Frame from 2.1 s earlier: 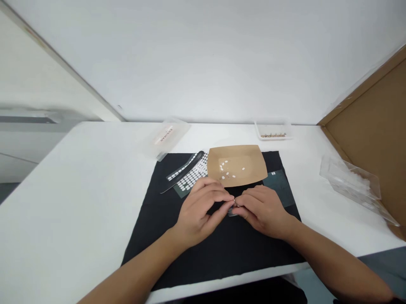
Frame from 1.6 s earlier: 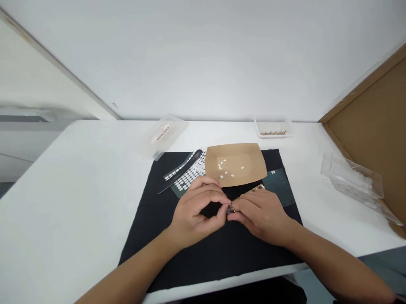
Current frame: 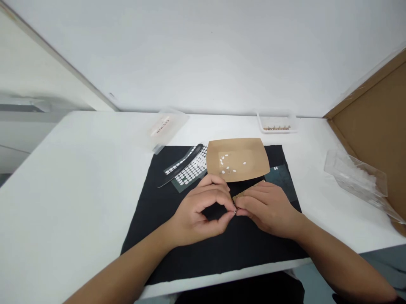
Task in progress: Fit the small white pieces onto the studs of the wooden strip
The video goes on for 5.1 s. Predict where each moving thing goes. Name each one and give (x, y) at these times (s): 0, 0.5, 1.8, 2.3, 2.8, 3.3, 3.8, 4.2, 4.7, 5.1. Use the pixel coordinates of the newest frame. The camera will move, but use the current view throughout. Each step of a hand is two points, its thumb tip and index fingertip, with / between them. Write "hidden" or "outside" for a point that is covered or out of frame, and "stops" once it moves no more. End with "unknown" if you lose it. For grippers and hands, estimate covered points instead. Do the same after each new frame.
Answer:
small metal stud with white tip: (235, 211) (232, 213) (234, 208) (237, 201) (237, 204) (239, 207) (239, 204) (237, 204) (232, 209) (230, 211)
left hand: (234, 210)/(235, 213) (232, 213)/(229, 218) (234, 209)/(231, 214) (224, 199)/(232, 206) (234, 204)/(237, 203) (234, 207)/(238, 205) (234, 202)/(237, 201) (231, 201)/(240, 200) (230, 203)/(229, 212) (229, 205)/(225, 218)
right hand: (236, 211)/(239, 209) (236, 210)/(234, 210) (237, 211)/(235, 210) (238, 203)/(237, 210) (239, 201)/(244, 219) (240, 202)/(241, 223) (237, 213)/(240, 211) (237, 212)/(241, 214) (227, 216)/(240, 217) (226, 221)/(236, 219)

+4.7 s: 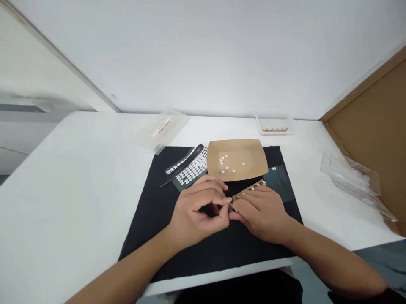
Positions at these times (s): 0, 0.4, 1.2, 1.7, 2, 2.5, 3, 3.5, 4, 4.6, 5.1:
left hand: (230, 200)/(229, 209) (229, 202)/(225, 214) (232, 206)/(232, 209) (233, 207)/(233, 205) (233, 205)/(234, 205) (234, 207)/(234, 207) (233, 207)/(235, 206) (230, 203)/(232, 203) (229, 200)/(229, 201) (229, 198)/(229, 198) (228, 200)/(228, 205)
right hand: (227, 212)/(240, 214) (227, 217)/(236, 217) (235, 213)/(237, 218) (236, 213)/(239, 216) (235, 214)/(239, 214) (232, 214)/(239, 212) (231, 210)/(240, 210) (232, 205)/(238, 206) (233, 204)/(230, 198) (236, 198)/(232, 197) (235, 199)/(233, 200)

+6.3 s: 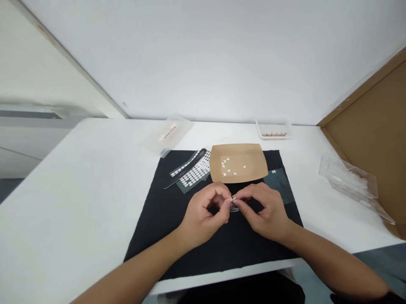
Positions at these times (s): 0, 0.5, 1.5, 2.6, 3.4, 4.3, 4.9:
studded wooden strip: (250, 191) (250, 191) (250, 191) (248, 195) (242, 197) stops
small metal stud with white tip: (233, 199) (233, 198) (250, 178) (245, 194) stops
left hand: (232, 199)/(229, 205) (230, 199)/(227, 205) (212, 178)/(215, 180) (232, 202)/(236, 197) (241, 206)/(236, 198) (237, 202)/(234, 199) (237, 203)/(233, 199)
right hand: (236, 200)/(235, 201) (236, 199)/(236, 200) (252, 179)/(252, 180) (248, 195)/(246, 197) (244, 196)/(247, 197) (244, 197)/(243, 198) (246, 198)/(243, 197)

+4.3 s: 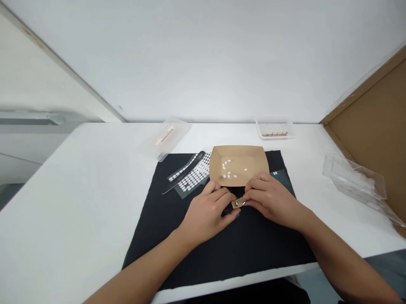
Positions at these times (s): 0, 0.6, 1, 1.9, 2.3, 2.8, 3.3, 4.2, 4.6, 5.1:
right hand: (244, 201)/(243, 203) (246, 202)/(244, 201) (238, 205)/(247, 200) (240, 202)/(243, 203) (243, 201)/(244, 202) (239, 201)/(245, 199) (241, 198)/(244, 203) (251, 198)/(246, 191) (253, 198)/(252, 196) (251, 199)/(251, 197)

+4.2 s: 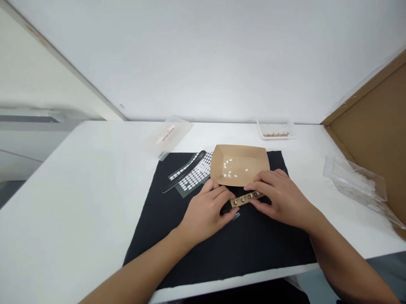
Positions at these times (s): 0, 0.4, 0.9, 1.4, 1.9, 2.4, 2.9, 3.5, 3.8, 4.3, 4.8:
studded wooden strip: (247, 198) (247, 200) (246, 200) (243, 201) (243, 201) (246, 210) stops
small metal stud with white tip: (250, 197) (250, 197) (251, 198) (249, 196) (249, 196) (241, 203) (242, 204) (242, 208) (238, 207) (238, 206) (260, 180)
left hand: (236, 205)/(233, 201) (235, 205)/(233, 201) (236, 205)/(234, 202) (236, 205)/(233, 202) (235, 205)/(233, 202) (236, 212)/(239, 205) (238, 210)/(243, 207) (241, 212)/(240, 213) (240, 209)/(237, 211) (242, 212)/(237, 213) (221, 187)/(227, 181)
right hand: (252, 198)/(247, 191) (253, 198)/(253, 196) (251, 199)/(251, 197) (250, 195)/(249, 195) (250, 195)/(253, 196) (242, 209)/(246, 210) (241, 214)/(242, 212) (243, 211)/(242, 211) (241, 210)/(241, 209) (238, 208)/(239, 210) (260, 181)/(259, 180)

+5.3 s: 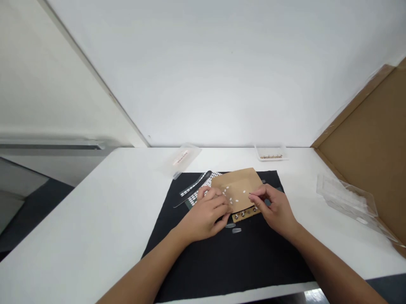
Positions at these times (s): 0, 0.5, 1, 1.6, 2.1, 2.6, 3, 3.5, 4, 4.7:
small metal stud with white tip: (251, 195) (237, 217) (238, 215) (239, 214) (237, 216) stops
left hand: (228, 212)/(231, 214) (232, 213)/(237, 205) (234, 215)/(238, 214) (233, 212)/(239, 210) (233, 211)/(236, 211) (232, 212)/(234, 214) (232, 213)/(234, 214) (232, 213)/(237, 213) (234, 215)/(235, 217) (236, 215)/(237, 216)
right hand: (251, 195)/(253, 198) (239, 216)/(243, 218) (237, 221)/(240, 217) (236, 220)/(239, 217) (236, 216)/(244, 221) (235, 219)/(243, 224) (235, 223)/(239, 224) (237, 221)/(241, 228) (236, 224)/(241, 226) (237, 223)/(239, 225)

